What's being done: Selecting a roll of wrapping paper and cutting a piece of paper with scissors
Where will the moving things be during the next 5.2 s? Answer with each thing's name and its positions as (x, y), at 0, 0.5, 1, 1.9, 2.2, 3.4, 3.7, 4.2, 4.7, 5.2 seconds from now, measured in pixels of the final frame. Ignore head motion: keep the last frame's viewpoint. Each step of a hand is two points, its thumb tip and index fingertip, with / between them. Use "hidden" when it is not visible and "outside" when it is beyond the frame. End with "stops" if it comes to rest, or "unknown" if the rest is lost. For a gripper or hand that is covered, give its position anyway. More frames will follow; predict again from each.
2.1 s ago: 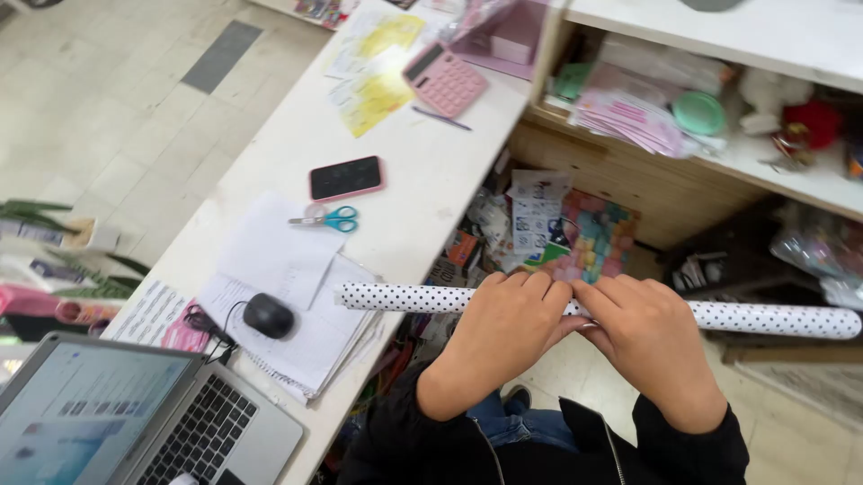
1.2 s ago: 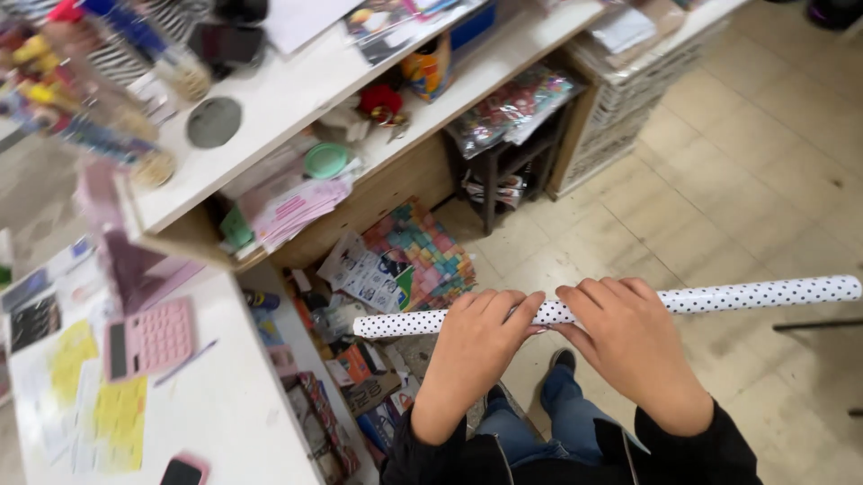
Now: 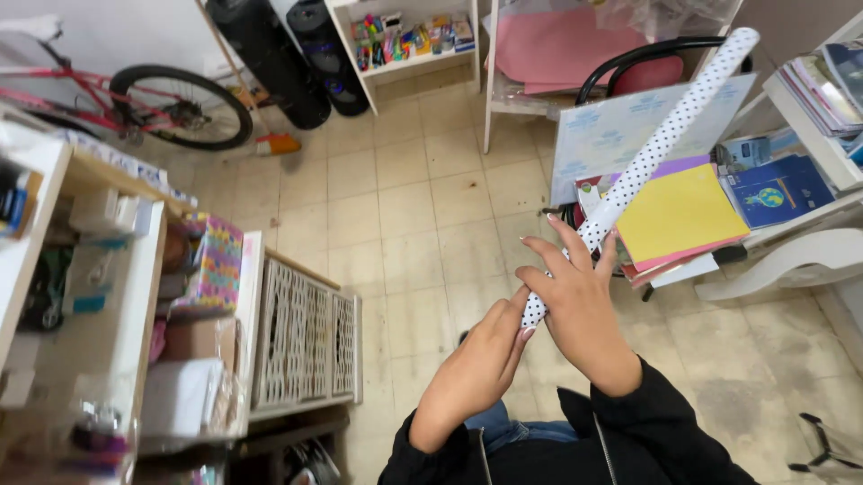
white polka-dot paper roll: (623, 189) (549, 16) outside outside outside outside stops
left hand: (528, 329)/(532, 288) (490, 69)/(501, 38) outside outside outside outside outside outside outside outside
right hand: (545, 288)/(523, 281) (517, 45)/(503, 31) outside outside outside outside outside outside outside outside

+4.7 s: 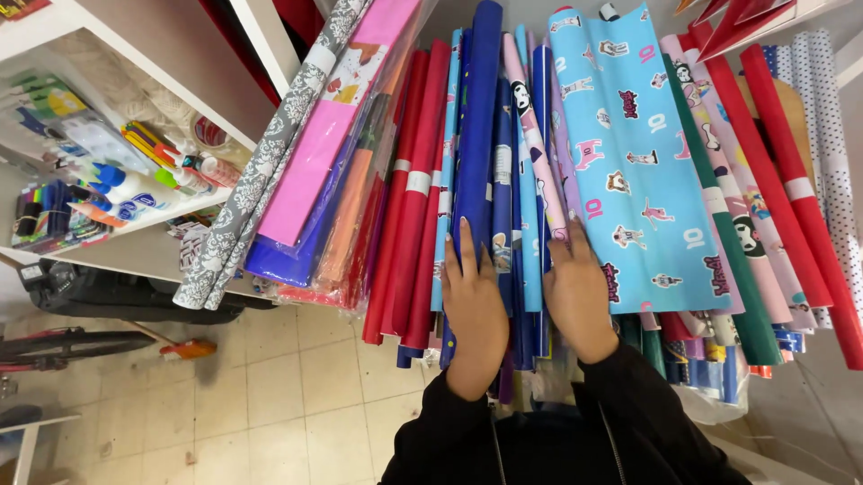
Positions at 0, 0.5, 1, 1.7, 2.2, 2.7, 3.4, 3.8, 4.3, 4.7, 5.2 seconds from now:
light blue cartoon paper sheet: (631, 162) (643, 166) (684, 164) (753, 183) (765, 185) (753, 181) stops
thick dark blue paper roll: (477, 141) (503, 162) (503, 162) (503, 162) (503, 162) (503, 162) (503, 162) (503, 162) (518, 167) (520, 164) (529, 155)
blue and green patterned roll: (464, 210) (464, 210) (464, 210) (464, 210) (464, 210) (464, 210) (464, 210) (467, 212) (486, 193) (484, 207) (489, 204)
thin light blue paper roll: (445, 199) (445, 199) (445, 199) (445, 199) (445, 199) (445, 199) (445, 199) (452, 200) (474, 194) (496, 188) (506, 180)
left hand: (481, 268)/(480, 242) (567, 288)/(584, 254) (629, 297)/(622, 254) (610, 292)/(627, 271) (576, 274)/(596, 270) (563, 276)/(595, 252) (494, 282)/(454, 259) (506, 297)/(475, 237) (506, 305)/(504, 250) (477, 291)/(490, 263) (491, 296)/(482, 252)
right hand: (559, 272)/(550, 243) (600, 256)/(590, 230) (677, 275)/(665, 235) (645, 273)/(638, 240) (633, 290)/(632, 251) (629, 283)/(623, 239) (503, 329)/(489, 284) (503, 320)/(484, 270) (509, 301)/(469, 249) (487, 287)/(484, 253) (489, 280)/(490, 246)

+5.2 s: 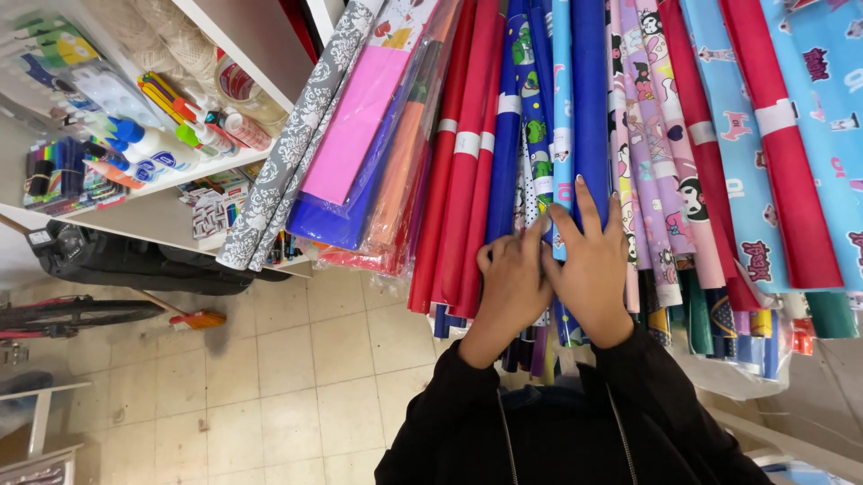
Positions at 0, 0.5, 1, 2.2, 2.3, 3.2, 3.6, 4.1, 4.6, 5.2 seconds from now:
white polka-dot paper roll: (526, 195) (563, 181) (678, 171) outside outside outside outside outside outside hidden
light blue cartoon paper sheet: (825, 141) (825, 141) (825, 141) (825, 141) (825, 141) (813, 122) (814, 132) (844, 137) stops
blue and green patterned roll: (542, 168) (529, 183) stops
thin light blue paper roll: (564, 141) (581, 144) stops
left hand: (550, 263)/(543, 217) (585, 293)/(553, 230) (669, 328)/(671, 254) outside outside outside outside outside (687, 267)/(699, 235) (561, 267)/(573, 228)
right hand: (548, 247)/(553, 210) (592, 243)/(581, 212) (641, 269)/(638, 238) outside outside outside outside outside (699, 276)/(708, 231) (578, 279)/(567, 222)

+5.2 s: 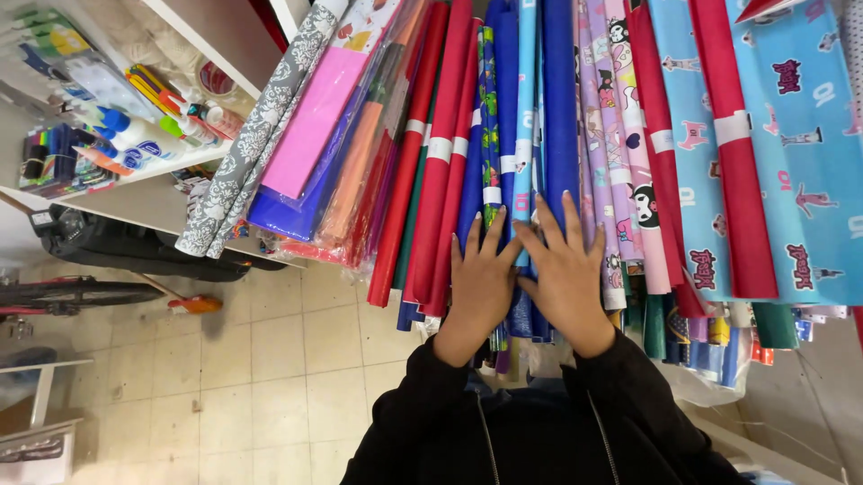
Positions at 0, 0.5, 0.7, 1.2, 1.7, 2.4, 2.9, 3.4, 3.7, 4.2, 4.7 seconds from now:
thick dark blue paper roll: (561, 115) (623, 112) (612, 119) (646, 121) (648, 120) (643, 111) (643, 114) (662, 105) (629, 79) (590, 109) (589, 100)
blue and green patterned roll: (491, 186) (496, 181) (507, 182) (479, 173) (495, 176) (508, 156) stops
thin light blue paper roll: (523, 151) (523, 151) (555, 109) (593, 96) (603, 96) (609, 100) (610, 101) (629, 98) (630, 89) (588, 100) (583, 100)
left hand: (513, 270)/(525, 232) (535, 255)/(530, 197) (541, 255)/(544, 217) (503, 233)/(507, 199) (541, 228)/(550, 220) (582, 223)/(603, 202) (587, 228)/(592, 214) (568, 216)/(569, 205) (562, 213)/(566, 189) (599, 208)/(618, 197) (615, 225)/(644, 202)
right hand: (526, 282)/(515, 226) (586, 229)/(588, 194) (550, 241)/(532, 222) (573, 233)/(573, 200) (591, 223)/(585, 192) (595, 241)/(617, 196) (613, 232)/(610, 212) (630, 238)/(636, 199) (626, 243)/(635, 205) (598, 240)/(628, 205) (613, 246)/(619, 211)

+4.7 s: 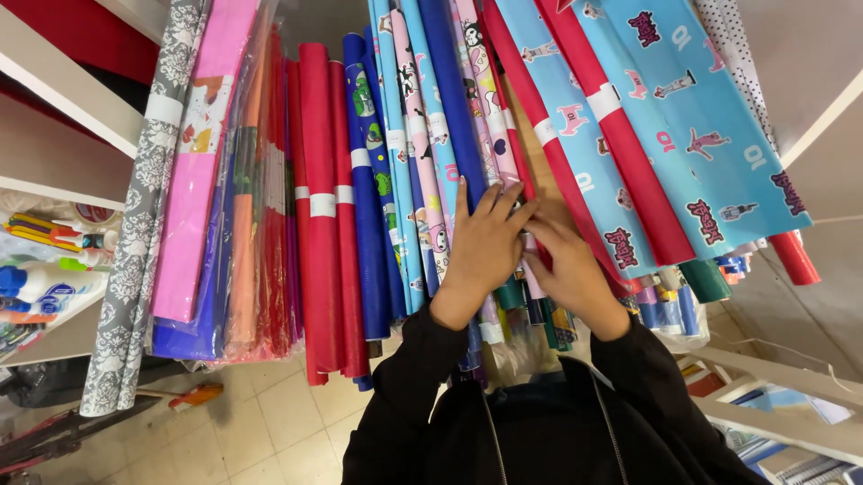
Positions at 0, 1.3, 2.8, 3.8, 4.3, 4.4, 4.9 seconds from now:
light blue cartoon paper sheet: (663, 115) (518, 105) (521, 110) (509, 141) stops
red paper roll with white band: (604, 101) (470, 123) hidden (481, 117) stops
blue paper roll with white band: (360, 159) (360, 159) (360, 159) (360, 159) (365, 155) (377, 153) (350, 160)
left hand: (516, 234)/(536, 203) (530, 191)/(486, 149) (587, 216)/(598, 197) (439, 223)/(409, 197) (398, 243)/(369, 229) (420, 237)/(389, 221) (350, 262)/(304, 266)
right hand: (521, 254)/(515, 220) (524, 258)/(536, 193) (630, 222)/(631, 188) (509, 266)/(503, 217) (413, 320)/(413, 273) (421, 307)/(417, 255) (386, 307)/(379, 275)

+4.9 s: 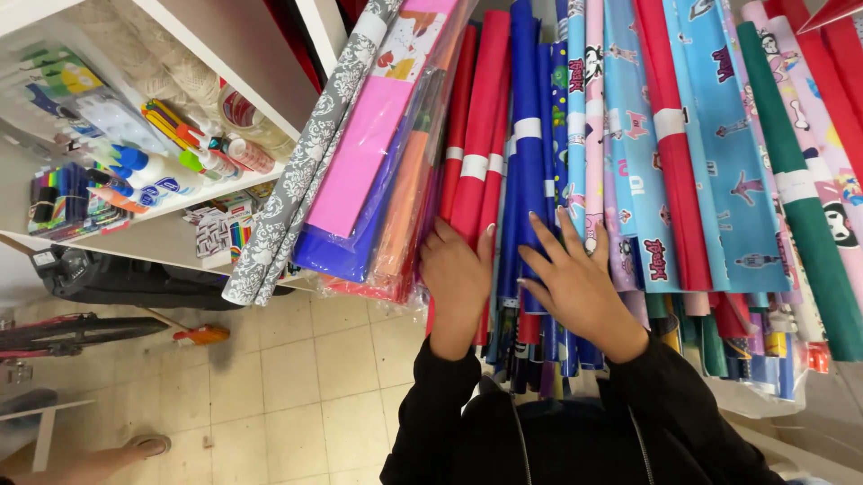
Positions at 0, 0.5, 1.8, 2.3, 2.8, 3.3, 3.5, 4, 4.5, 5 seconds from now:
white polka-dot paper roll: hidden hidden (523, 211) (523, 211) (523, 211) (523, 211) (536, 206) (521, 182) (524, 186) (611, 178)
blue paper roll with white band: (527, 129) (584, 108) (605, 110) (606, 110) (607, 110) (612, 110) (613, 109) (614, 111) stops
red paper roll with white band: (475, 167) (535, 156) (553, 150) (552, 152) (554, 152) (558, 150) (560, 150) (563, 151) (544, 156) (526, 177)
red paper roll with white band: (495, 163) (559, 147) (580, 145) (579, 147) (582, 148) (586, 145) (588, 144) (589, 147) (577, 150) (570, 162)
red paper roll with white band: (453, 154) (518, 150) (528, 151) (531, 153) (533, 152) (536, 150) (538, 149) (541, 150) (524, 154) (507, 161)
left hand: (493, 230)/(438, 223) (536, 257)/(528, 218) (505, 245)/(508, 201) (533, 259)/(517, 222) (536, 240)/(527, 239) (535, 256)/(518, 205) (538, 253)/(518, 199) (516, 229)/(490, 221) (506, 235)/(491, 213) (546, 241)/(533, 226)
right hand: (521, 283)/(521, 250) (498, 277)/(504, 235) (555, 262)/(553, 224) (548, 269)/(535, 261) (539, 284)/(539, 250) (554, 278)/(546, 247) (559, 274)/(545, 252) (556, 274)/(546, 251) (532, 268)/(537, 216) (522, 276)/(525, 251)

